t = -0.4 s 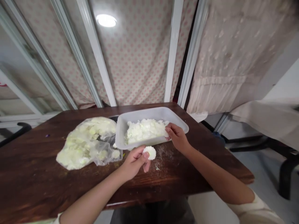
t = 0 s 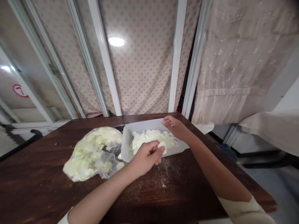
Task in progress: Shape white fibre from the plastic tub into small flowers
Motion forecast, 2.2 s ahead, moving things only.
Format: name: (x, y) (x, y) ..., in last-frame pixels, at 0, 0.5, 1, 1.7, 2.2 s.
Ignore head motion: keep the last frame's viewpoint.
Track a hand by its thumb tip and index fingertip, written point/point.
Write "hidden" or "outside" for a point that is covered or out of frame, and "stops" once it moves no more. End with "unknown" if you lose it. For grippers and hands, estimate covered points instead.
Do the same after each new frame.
small white fibre piece: (162, 148) (150, 120) (152, 127) (157, 137) (156, 142)
left hand: (165, 147)/(158, 158) (154, 121)/(151, 129) (153, 127)/(149, 135) (160, 138)/(154, 142) (155, 142)/(153, 148)
right hand: (162, 122)/(163, 121) (160, 125)/(154, 125) (152, 126)/(152, 127) (158, 136)/(156, 137) (156, 138)/(161, 143)

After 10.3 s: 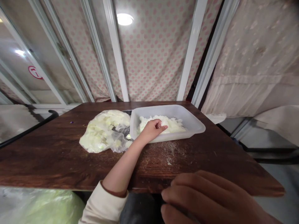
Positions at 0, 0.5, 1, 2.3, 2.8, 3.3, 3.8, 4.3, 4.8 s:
small white fibre piece: (163, 124) (164, 124) (173, 118) (163, 99) (166, 99) (162, 97) (166, 92) (162, 97) (162, 101)
left hand: (167, 126)/(159, 129) (168, 127)/(160, 130) (176, 119)/(167, 122) (165, 96)/(165, 102) (166, 94)/(167, 102) (163, 93)/(163, 99) (170, 94)/(167, 102) (162, 94)/(163, 100) (161, 91)/(161, 101)

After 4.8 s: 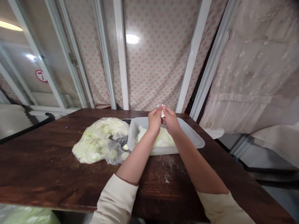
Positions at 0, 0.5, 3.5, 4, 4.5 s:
small white fibre piece: (163, 113) (165, 109) (173, 114) (164, 110) (162, 108)
left hand: (162, 104)/(162, 113) (168, 109)/(160, 117) (165, 103)/(159, 106) (165, 105)/(160, 113) (162, 99)/(162, 110)
right hand: (163, 104)/(160, 110) (166, 108)/(166, 112) (173, 105)/(174, 115) (170, 104)/(165, 110) (163, 105)/(163, 114)

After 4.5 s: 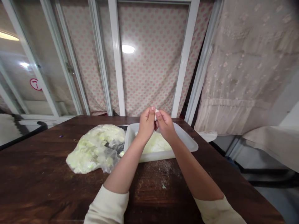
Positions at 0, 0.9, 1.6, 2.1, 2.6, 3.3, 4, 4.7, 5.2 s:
left hand: (155, 107)/(156, 116) (156, 109)/(155, 116) (156, 117)/(150, 121) (159, 111)/(159, 119) (160, 117)/(160, 121) (154, 116)/(155, 120) (156, 117)/(158, 118) (158, 112)/(157, 118) (157, 112)/(158, 119)
right hand: (157, 112)/(157, 121) (158, 109)/(159, 116) (162, 108)/(162, 115) (159, 109)/(160, 117) (160, 112)/(165, 118) (159, 115)/(164, 119) (157, 118)/(157, 119) (156, 114)/(155, 119) (156, 111)/(157, 118)

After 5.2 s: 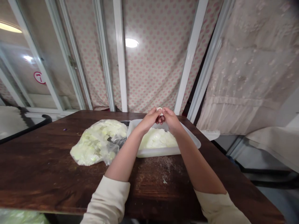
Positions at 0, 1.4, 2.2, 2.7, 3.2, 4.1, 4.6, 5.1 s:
left hand: (161, 108)/(161, 115) (160, 109)/(159, 116) (161, 111)/(162, 117) (159, 112)/(156, 118) (144, 126)/(141, 128) (157, 131)/(155, 134) (161, 129)/(155, 130) (158, 130)/(156, 129)
right hand: (160, 107)/(160, 114) (158, 111)/(161, 117) (161, 110)/(158, 114) (162, 111)/(166, 116) (172, 122)/(175, 124) (175, 119)/(176, 118) (170, 118)/(172, 120) (164, 123)/(168, 125)

